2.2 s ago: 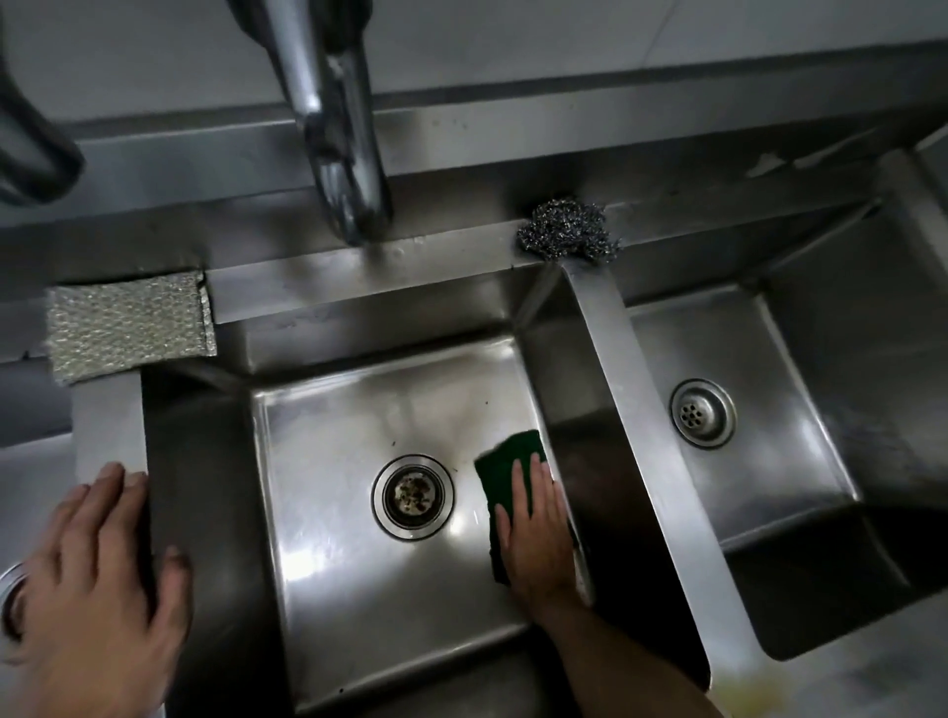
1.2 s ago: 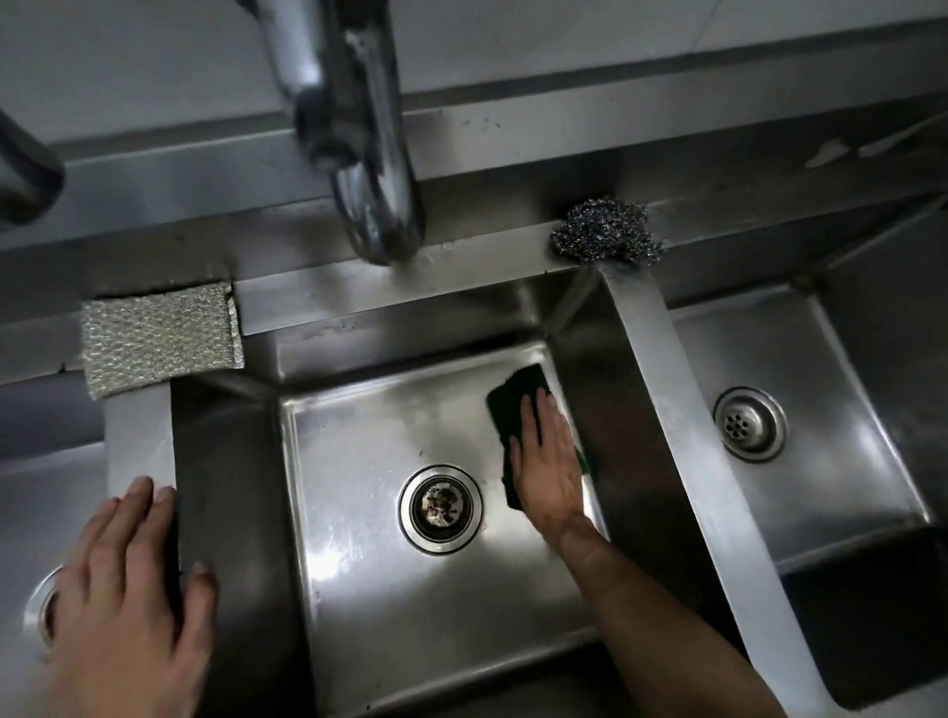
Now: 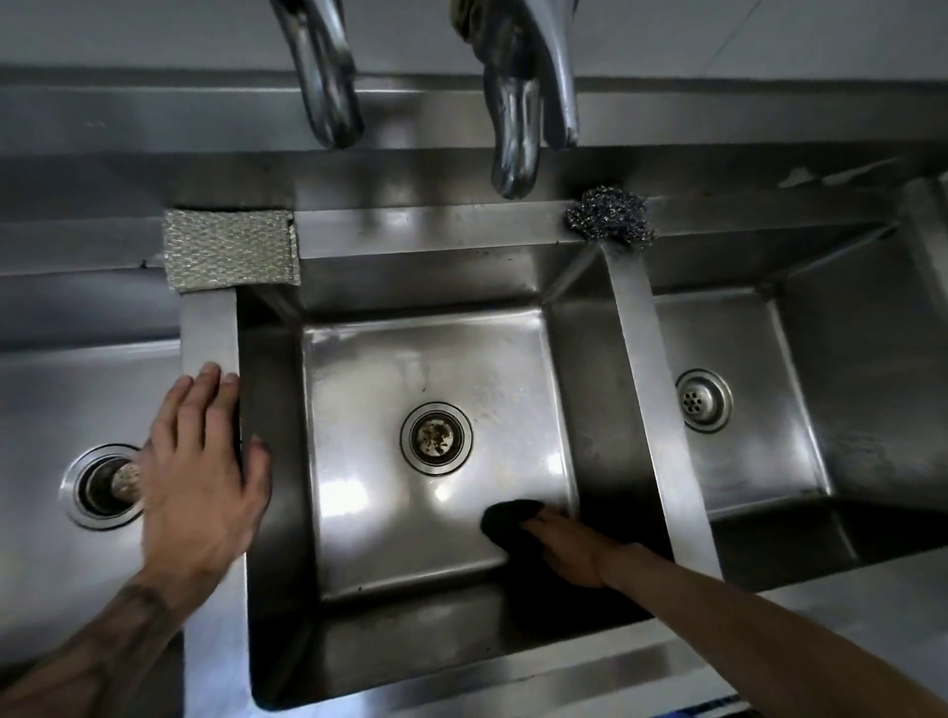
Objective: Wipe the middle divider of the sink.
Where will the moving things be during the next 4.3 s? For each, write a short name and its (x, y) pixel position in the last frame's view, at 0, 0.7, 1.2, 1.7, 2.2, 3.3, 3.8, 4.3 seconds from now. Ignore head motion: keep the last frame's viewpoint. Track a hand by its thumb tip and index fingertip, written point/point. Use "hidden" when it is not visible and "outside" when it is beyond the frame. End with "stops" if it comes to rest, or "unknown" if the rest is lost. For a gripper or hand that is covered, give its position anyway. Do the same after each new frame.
green scouring pad: (515, 529) (445, 597) (476, 601) (323, 633) (517, 576) (286, 585) (284, 516) (270, 387)
left hand: (254, 433)/(222, 379) (253, 437)/(216, 377) (253, 439)/(218, 377) (253, 463)/(219, 406) (254, 462)/(217, 406) (240, 460)/(222, 407) stops
right hand: (548, 550)/(519, 521) (478, 594)/(443, 572) (511, 602)/(466, 590) (384, 625)/(346, 612) (545, 581)/(513, 568) (287, 577)/(311, 521) (271, 552)/(290, 489) (265, 437)/(285, 386)

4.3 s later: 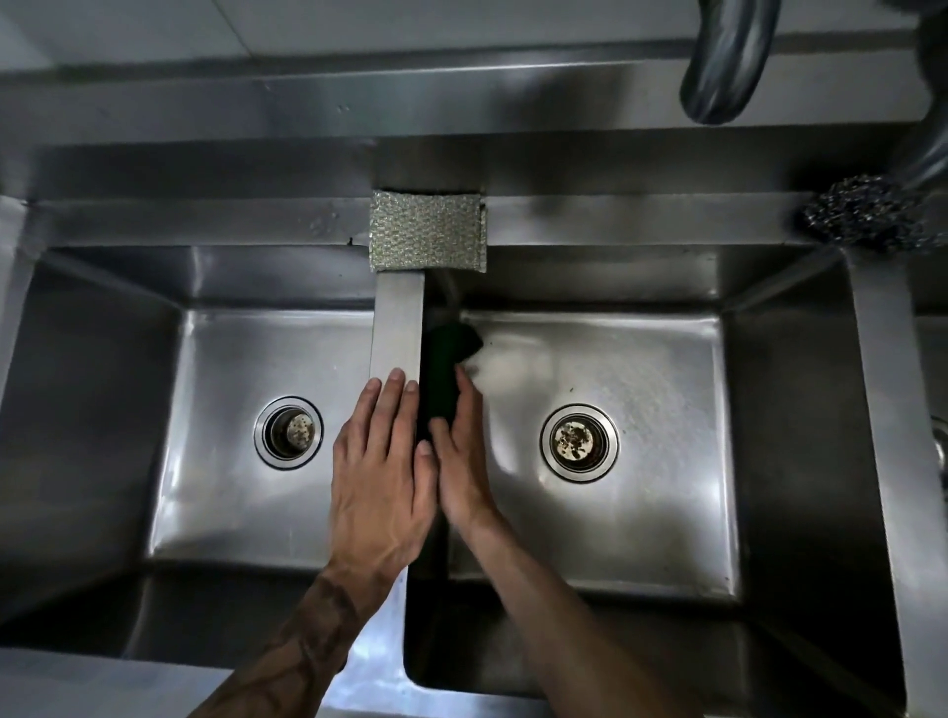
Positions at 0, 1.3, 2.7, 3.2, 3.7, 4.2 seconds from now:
green scouring pad: (443, 370) (446, 364) (581, 287) (589, 288) (653, 290) (757, 310)
left hand: (417, 440)/(405, 385) (420, 440)/(405, 386) (498, 251)/(494, 226) (502, 234)/(494, 221) (485, 241)/(494, 215) (511, 229)/(509, 201)
right hand: (434, 417)/(455, 370) (447, 384)/(462, 362) (553, 283)/(614, 283) (561, 284)/(630, 294) (630, 295)/(698, 288) (722, 309)/(768, 328)

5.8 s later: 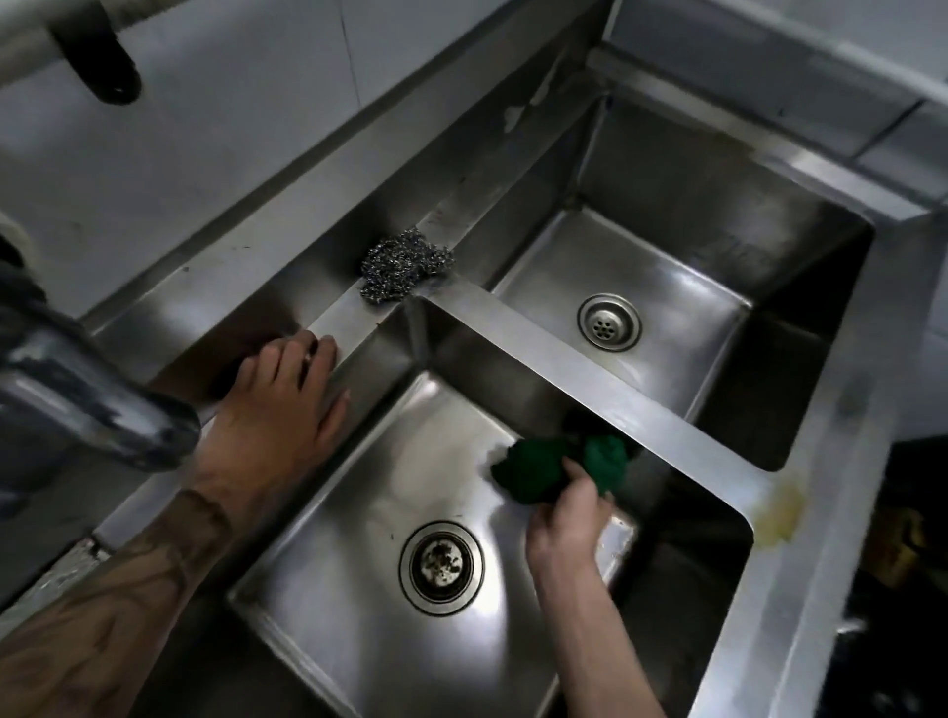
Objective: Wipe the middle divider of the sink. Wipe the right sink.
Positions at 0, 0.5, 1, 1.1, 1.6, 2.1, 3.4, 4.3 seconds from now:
green scouring pad: (558, 466) (591, 488) (620, 507) (616, 508) (528, 611) (611, 522) (572, 298) (534, 344)
left hand: (339, 386)/(313, 344) (342, 379)/(319, 336) (343, 383)/(319, 339) (341, 384)/(318, 340) (342, 388)/(315, 344) (425, 440)/(405, 409) (536, 299)/(488, 291) (530, 297)/(483, 294)

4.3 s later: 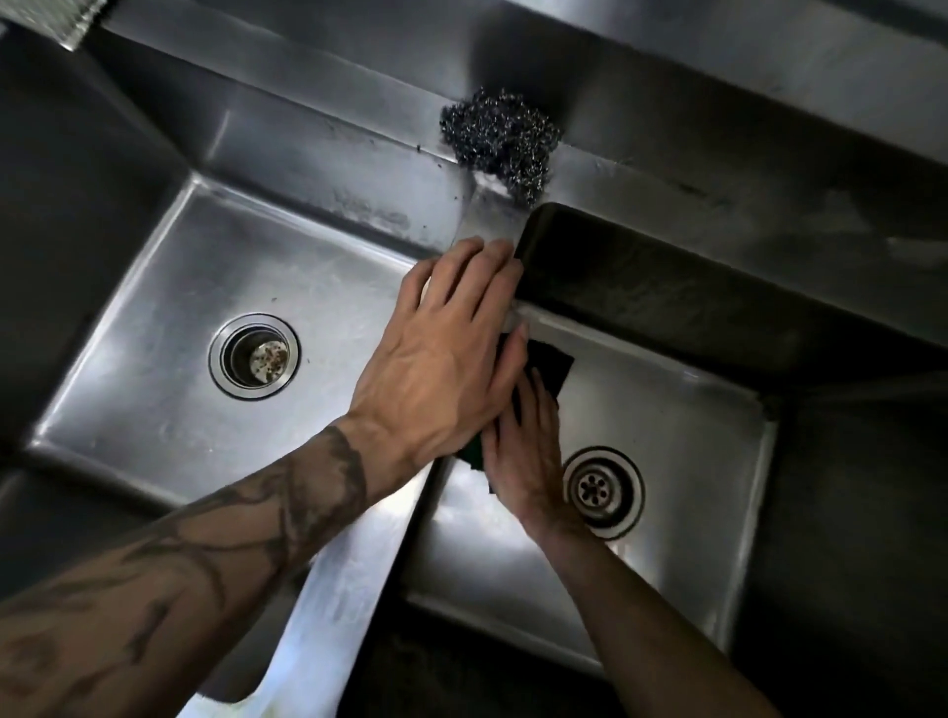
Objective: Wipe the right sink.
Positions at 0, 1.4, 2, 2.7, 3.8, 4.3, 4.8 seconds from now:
green scouring pad: (526, 392) (602, 385) (609, 389) (675, 523) (549, 403) (495, 450) (532, 510)
right hand: (490, 417)/(504, 372) (576, 394)/(609, 365) (585, 399)/(609, 367) (650, 538)/(684, 506) (531, 433)/(554, 397) (456, 489)/(491, 449) (511, 549)/(542, 502)

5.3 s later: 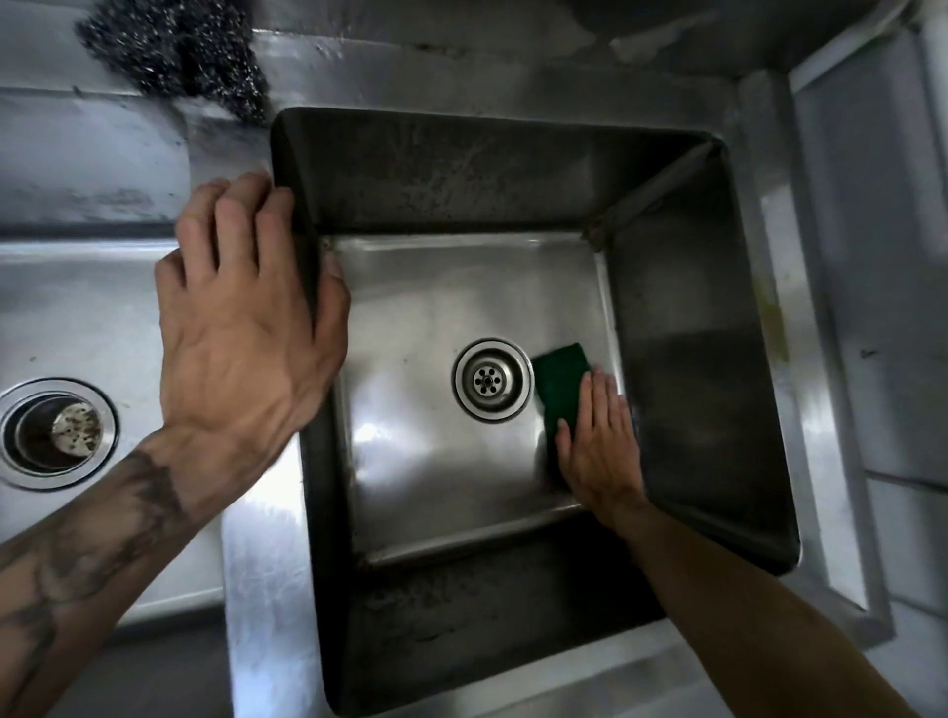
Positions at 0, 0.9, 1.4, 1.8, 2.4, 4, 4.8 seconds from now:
green scouring pad: (564, 394) (581, 412) (428, 521) (362, 577) (331, 463) (343, 211) (441, 185)
left hand: (321, 263)/(268, 198) (323, 265)/(267, 197) (323, 263)/(269, 191) (317, 263)/(263, 191) (311, 261)/(266, 193) (279, 267)/(261, 197) (294, 265)/(267, 198)
right hand: (565, 423)/(594, 378) (610, 456)/(601, 402) (464, 536)/(442, 510) (378, 594)/(359, 570) (318, 486)/(309, 444) (336, 199)/(358, 205) (453, 173)/(496, 171)

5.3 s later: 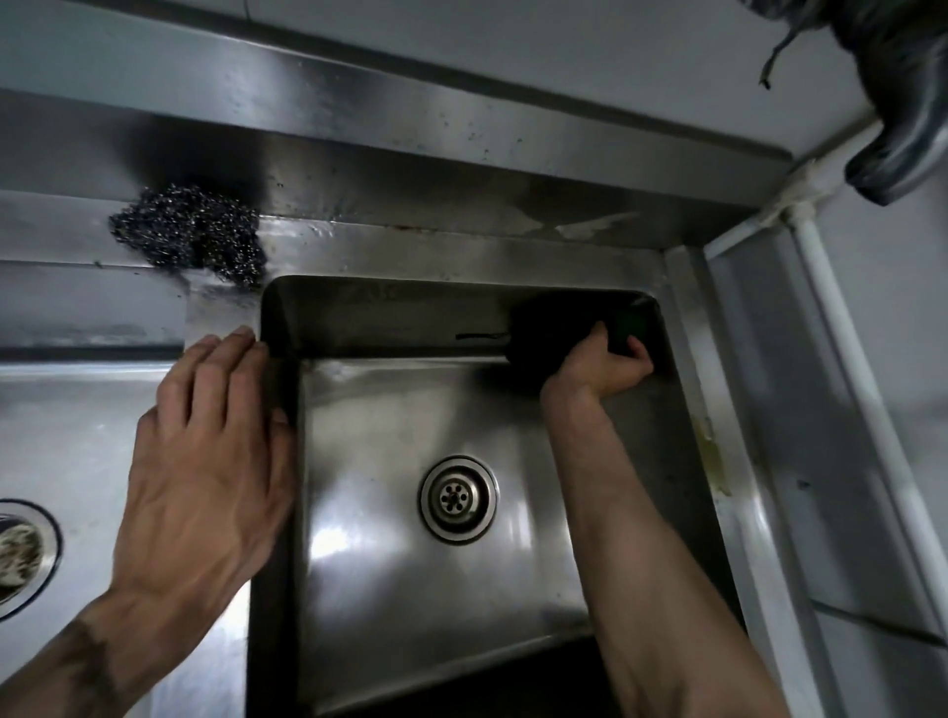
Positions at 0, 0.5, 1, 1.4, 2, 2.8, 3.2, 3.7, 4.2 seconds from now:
green scouring pad: (517, 404) (621, 480) (584, 684) outside (779, 647) (743, 434) (752, 492) (759, 513) (715, 379)

